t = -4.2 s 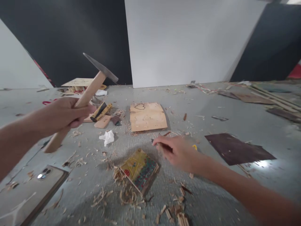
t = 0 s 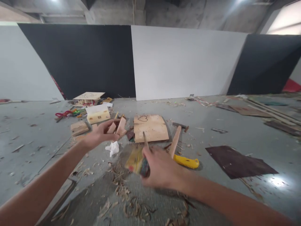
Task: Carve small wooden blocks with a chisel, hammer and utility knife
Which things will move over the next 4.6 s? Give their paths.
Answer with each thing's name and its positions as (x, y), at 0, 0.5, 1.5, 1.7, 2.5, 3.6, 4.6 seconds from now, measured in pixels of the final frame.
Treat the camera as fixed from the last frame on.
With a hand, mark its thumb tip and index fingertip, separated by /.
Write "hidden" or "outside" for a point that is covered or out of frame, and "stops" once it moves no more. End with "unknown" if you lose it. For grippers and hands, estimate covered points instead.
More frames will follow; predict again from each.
small wooden-handled chisel: (146, 141) (146, 127) hidden hidden hidden hidden (150, 120)
yellow and blue painted wooden block: (137, 161) (151, 124) stops
wooden block with dark brown edge: (112, 128) (135, 139) (129, 137) (129, 137) (126, 135) stops
wooden block with dark brown edge: (121, 126) (146, 135) (152, 133) (152, 134) (152, 135) (151, 136) (144, 126)
left hand: (120, 136)/(124, 123) (138, 147)/(141, 128) (130, 131)/(132, 131) (131, 131)/(133, 133) (127, 132)/(129, 130) (125, 132)/(125, 130) (125, 134)/(123, 132)
right hand: (143, 175)/(144, 156) (145, 143)/(143, 134) (162, 129)/(159, 128) (161, 130)/(159, 130) (160, 131)/(158, 128) (156, 139)/(153, 133) (147, 130)/(146, 125)

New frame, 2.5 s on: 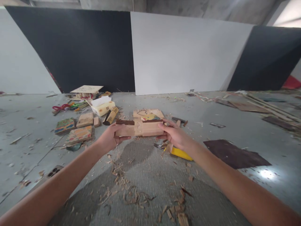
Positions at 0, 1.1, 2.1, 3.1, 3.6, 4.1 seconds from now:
wooden-handled hammer: (178, 124) (178, 124) (178, 124) (180, 135) (192, 123) (188, 133)
small wooden-handled chisel: hidden hidden (150, 114) (173, 126) stops
wooden block with dark brown edge: (125, 129) (124, 128) (123, 129) (128, 133) (131, 140) (137, 146)
wooden block with dark brown edge: (151, 128) (150, 130) (143, 120) (145, 117) stops
left hand: (126, 126)/(128, 124) (124, 125)/(124, 124) (124, 127)/(122, 125) (128, 132)/(128, 126) (130, 142)/(134, 136) (135, 149)/(140, 143)
right hand: (159, 124)/(157, 121) (155, 132)/(152, 127) (146, 124)/(145, 119) (173, 126)/(179, 116) (187, 122)/(186, 117) (178, 150)/(181, 146)

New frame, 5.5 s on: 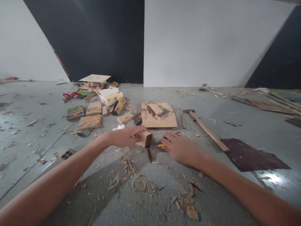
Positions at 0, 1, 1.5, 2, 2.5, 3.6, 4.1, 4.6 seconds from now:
wooden block with dark brown edge: (145, 139) (144, 140) (144, 140) (143, 134) (142, 127) (146, 126) (148, 129) (144, 134)
yellow utility knife: (164, 146) (164, 141) (161, 142) (169, 143) (165, 141) hidden (207, 109) hidden
right hand: (162, 146)/(163, 145) (165, 142)/(159, 140) (165, 142)/(160, 139) (162, 142)/(157, 140) (164, 143)/(158, 140) (164, 141)/(169, 139) (181, 118)/(185, 127) (173, 142)/(183, 143)

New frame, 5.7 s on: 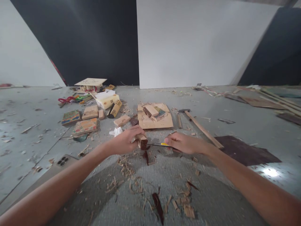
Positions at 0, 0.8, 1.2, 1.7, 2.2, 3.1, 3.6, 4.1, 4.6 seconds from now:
yellow utility knife: (166, 145) (163, 142) (160, 148) (163, 145) (161, 148) (160, 147) (163, 139) (160, 145) (167, 150)
left hand: (135, 141)/(144, 141) (138, 144)/(146, 142) (139, 143)/(145, 142) (140, 146)/(148, 144) (139, 144)/(147, 143) (138, 142)/(145, 139) (138, 141)/(144, 137) (138, 140)/(144, 139) (130, 139)/(143, 139)
right hand: (164, 141)/(176, 149) (163, 133)/(172, 148) (161, 139)/(168, 149) (162, 134)/(176, 145) (163, 139)/(171, 149) (162, 137)/(170, 150) (165, 130)/(172, 144) (162, 136)/(170, 148) (169, 153)/(163, 151)

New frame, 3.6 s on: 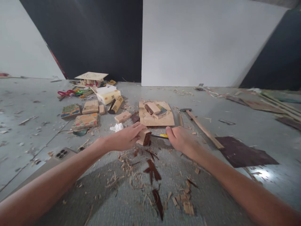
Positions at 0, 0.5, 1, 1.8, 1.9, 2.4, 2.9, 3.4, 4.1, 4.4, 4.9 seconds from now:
yellow utility knife: (164, 136) (161, 142) (168, 147) (162, 145) (161, 145) (158, 148) (164, 143) (160, 148) (162, 144) (161, 150) (166, 142)
left hand: (140, 137)/(146, 134) (140, 137)/(145, 135) (132, 135)/(144, 136) (146, 135)/(151, 135) (146, 135)/(151, 135) (145, 134)/(150, 134) (147, 133)/(149, 135) (147, 134)/(149, 135) (148, 132)/(147, 134) stops
right hand: (167, 127)/(173, 142) (163, 134)/(171, 146) (171, 151)/(164, 148) (165, 147)/(166, 145) (165, 148)/(167, 147) (164, 152)/(166, 149) (168, 146)/(169, 146) (167, 153)/(166, 150) (168, 148)/(168, 147) (167, 154)/(166, 151) (171, 146)/(171, 145)

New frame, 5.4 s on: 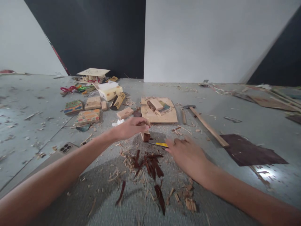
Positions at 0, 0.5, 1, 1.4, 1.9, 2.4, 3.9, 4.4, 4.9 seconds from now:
yellow utility knife: (162, 145) (168, 139) (164, 140) (162, 143) (168, 135) (165, 138) (159, 139) (163, 134) (160, 139)
left hand: (150, 127)/(150, 129) (147, 125)/(147, 129) (148, 125)/(147, 127) (148, 126)/(147, 128) (146, 122)/(142, 127) stops
right hand: (169, 148)/(169, 148) (174, 144)/(173, 142) (170, 145)/(170, 144) (171, 149)/(166, 143) (174, 139)/(174, 138) (172, 143)/(171, 142) (168, 142)/(165, 138) (169, 139)/(166, 137) (170, 140)/(163, 135)

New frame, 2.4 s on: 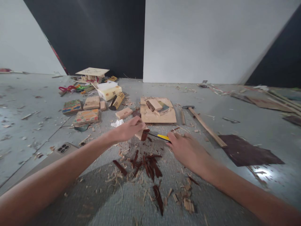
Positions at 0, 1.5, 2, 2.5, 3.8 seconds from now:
yellow utility knife: (164, 137) (158, 139) (162, 134) (159, 139) (156, 143)
right hand: (171, 143)/(170, 141) (167, 142)/(164, 138) (169, 139)/(165, 136) (169, 140)/(162, 135) (162, 147)/(162, 145)

